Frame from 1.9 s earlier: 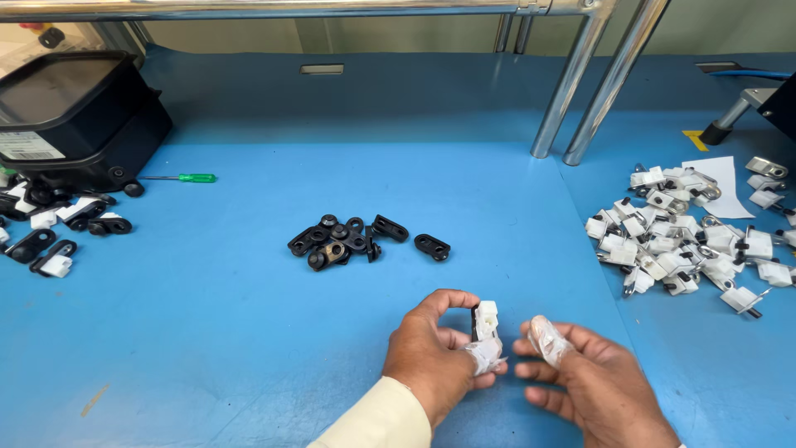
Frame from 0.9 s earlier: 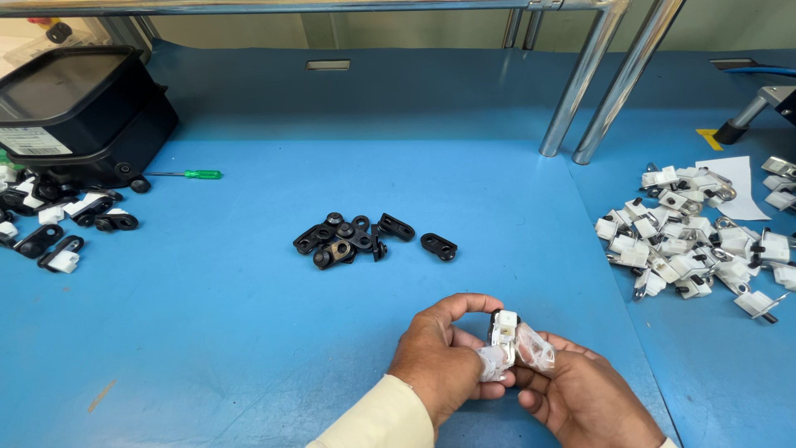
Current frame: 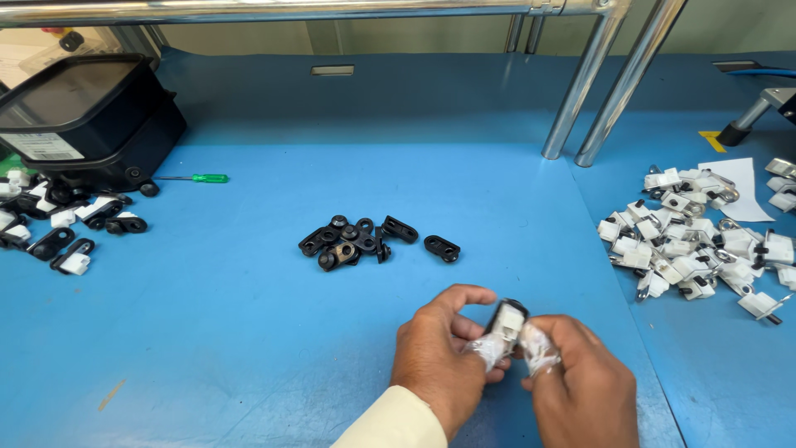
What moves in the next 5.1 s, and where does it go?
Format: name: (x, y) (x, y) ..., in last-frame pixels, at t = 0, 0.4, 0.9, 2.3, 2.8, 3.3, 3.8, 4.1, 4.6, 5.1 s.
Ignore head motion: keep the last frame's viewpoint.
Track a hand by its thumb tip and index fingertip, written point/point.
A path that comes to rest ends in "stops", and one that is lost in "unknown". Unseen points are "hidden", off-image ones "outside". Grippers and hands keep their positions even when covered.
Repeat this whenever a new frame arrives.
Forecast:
white switch with black rubber cover: (507, 324) (506, 327) (506, 339) (502, 336) (503, 325) (511, 325) (522, 320) (526, 332) (524, 335) (515, 330)
left hand: (485, 354)/(496, 299) (503, 352)/(502, 309) (504, 372)/(510, 320) (485, 369)/(489, 317) (489, 359)/(488, 309) (506, 356)/(500, 307) (500, 361)/(490, 307) (511, 324)/(520, 310) (512, 358)/(531, 324) (498, 325)/(512, 333)
right hand: (551, 360)/(528, 331) (535, 343)/(516, 347) (531, 354)/(516, 355) (526, 361)/(507, 352) (533, 342)/(510, 345) (542, 363)/(521, 346) (552, 344)/(530, 343) (554, 314)/(535, 338) (562, 335)/(546, 344) (547, 331)/(533, 351)

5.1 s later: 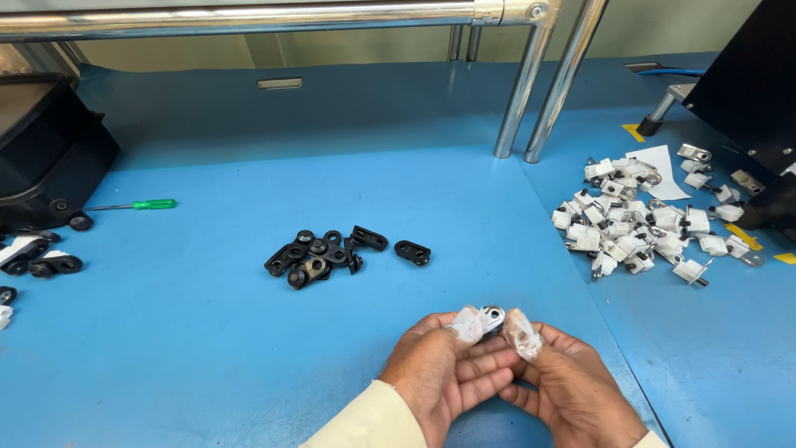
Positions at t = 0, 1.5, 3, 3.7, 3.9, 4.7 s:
white switch with black rubber cover: (486, 320) (499, 328) (499, 348) (494, 355) (501, 355) (495, 353)
left hand: (472, 317)/(485, 323) (482, 343)/(496, 337) (490, 369)/(486, 355) (498, 374)/(483, 361) (504, 366)/(501, 368) (501, 371)/(490, 365)
right hand: (515, 317)/(504, 338) (511, 336)/(502, 346) (523, 338)/(507, 348) (518, 348)/(504, 349) (524, 333)/(510, 343) (511, 332)/(493, 339)

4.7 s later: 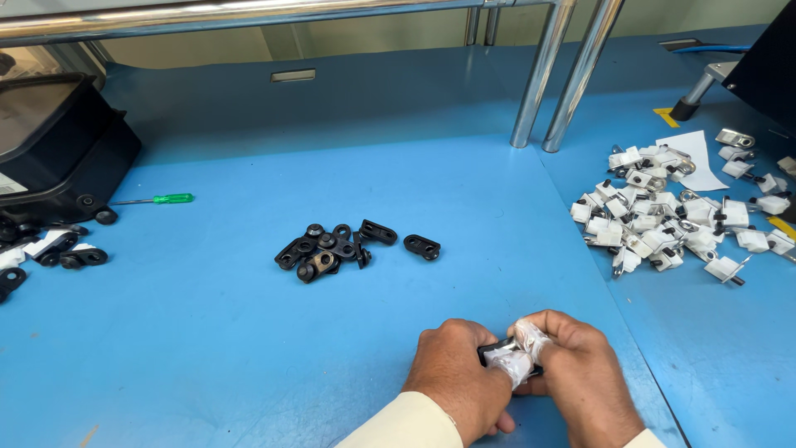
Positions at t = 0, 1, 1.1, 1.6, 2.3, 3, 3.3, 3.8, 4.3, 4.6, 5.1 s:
white switch with black rubber cover: (505, 353) (500, 338) (499, 334) (509, 330) (516, 314) (172, 276) (123, 279) (4, 285) hidden hidden hidden
black oval rubber cover: (422, 246) (422, 246) (422, 246) (422, 246) (422, 246) (422, 246) (422, 246) (442, 261) (486, 328) (495, 341) (497, 345)
white switch with metal bracket: (724, 269) (724, 269) (724, 269) (724, 269) (724, 269) (724, 269) (724, 269) (724, 269) (761, 276) (773, 278) (774, 282)
left hand: (515, 370)/(504, 363) (502, 359)/(495, 343) (496, 356)/(490, 332) (510, 345)/(512, 334) (492, 337)/(494, 300) (163, 310)/(151, 287) unknown
right hand: (528, 330)/(508, 336) (535, 341)/(520, 329) (538, 344)/(515, 330) (537, 310)/(520, 320) (527, 292)/(516, 303) (487, 338)/(475, 326) (486, 330)/(479, 323) (472, 261)/(463, 250) (728, 265)/(729, 236) (761, 292)/(784, 260) (767, 280)/(781, 252)

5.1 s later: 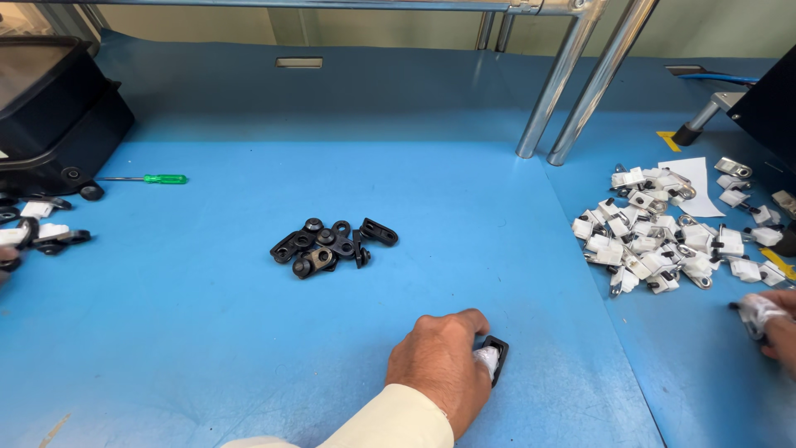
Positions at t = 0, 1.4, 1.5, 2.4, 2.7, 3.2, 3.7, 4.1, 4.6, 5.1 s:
black oval rubber cover: (494, 358) (519, 370) (519, 373) (509, 378) (508, 370) (508, 370) (512, 370) (515, 370) (500, 351) (475, 329)
white switch with metal bracket: (754, 311) (541, 346) (532, 351) (514, 355) (515, 352) (513, 351) (509, 349) (518, 348) (512, 347) (489, 325)
left hand: (475, 371)/(479, 339) (499, 347)/(490, 358) (495, 350)/(489, 358) (489, 358)/(490, 348) (492, 374)/(492, 350) (487, 366)/(480, 356) (495, 366)/(478, 364) (489, 378)/(491, 363) (490, 380)/(484, 363) (469, 357)/(472, 312)
right hand: (747, 308)/(762, 282) (562, 368)/(555, 327) (544, 370)/(543, 334) (523, 378)/(524, 340) (530, 370)/(526, 338) (534, 367)/(524, 340) (519, 361)/(520, 344) (528, 342)/(518, 341) (524, 336)/(508, 341) (520, 325)/(507, 318)

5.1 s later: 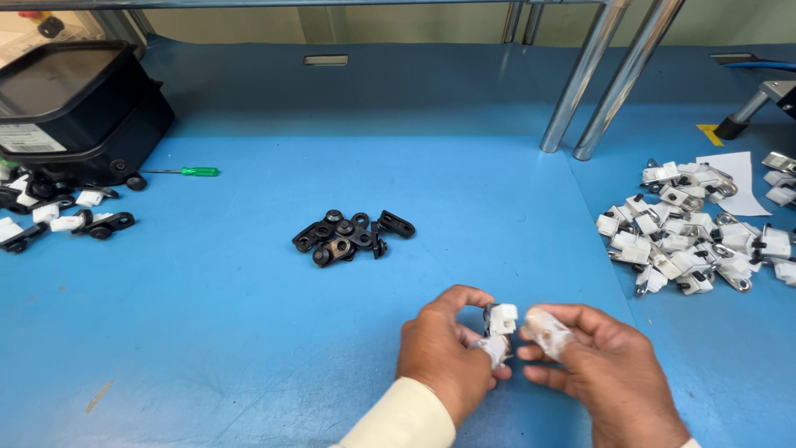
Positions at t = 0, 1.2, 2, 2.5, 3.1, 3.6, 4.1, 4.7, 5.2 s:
black oval rubber cover: (489, 324) (467, 329) (483, 327) (475, 327) (474, 321) (478, 317) (479, 322) (496, 329) (514, 326)
white switch with metal bracket: (502, 320) (478, 325) (494, 326) (487, 324) (486, 318) (487, 315) (493, 323) (501, 335) (514, 337)
left hand: (485, 354)/(491, 309) (473, 352)/(471, 314) (473, 362)/(486, 315) (475, 355)/(478, 312) (477, 347)/(474, 310) (484, 339)/(473, 306) (481, 360)/(471, 300) (494, 336)/(501, 320) (504, 359)/(505, 323)
right hand: (540, 324)/(528, 318) (521, 355)/(514, 350) (516, 340)/(498, 350) (508, 348)/(493, 352) (515, 350)/(498, 347) (518, 342)/(499, 338) (526, 357)/(505, 345) (546, 328)/(519, 345) (553, 328)/(534, 333)

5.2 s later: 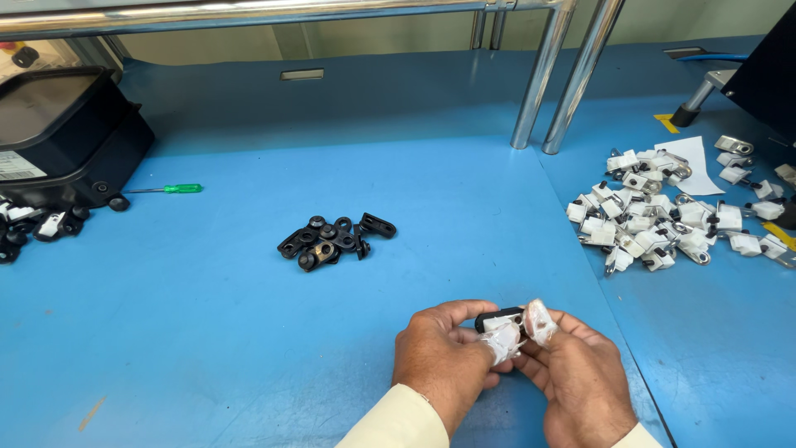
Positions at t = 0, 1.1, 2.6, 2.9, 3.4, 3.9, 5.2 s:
black oval rubber cover: (499, 315) (500, 308) (502, 310) (503, 307) (184, 264) hidden hidden
white switch with metal bracket: (500, 325) (505, 317) (506, 317) (510, 315) (169, 260) hidden hidden
black oval rubber cover: (378, 225) (378, 225) (378, 225) (378, 225) (378, 225) (378, 225) (470, 331)
left hand: (490, 345)/(490, 312) (493, 328)/(501, 314) (509, 330)/(488, 302) (496, 340)/(498, 303) (169, 284)/(158, 262) unknown
right hand: (536, 313)/(520, 320) (534, 320)/(521, 326) (538, 321)/(522, 320) (539, 318)/(520, 316) (513, 329)/(509, 326) (438, 258)/(438, 227) (685, 269)/(685, 231)

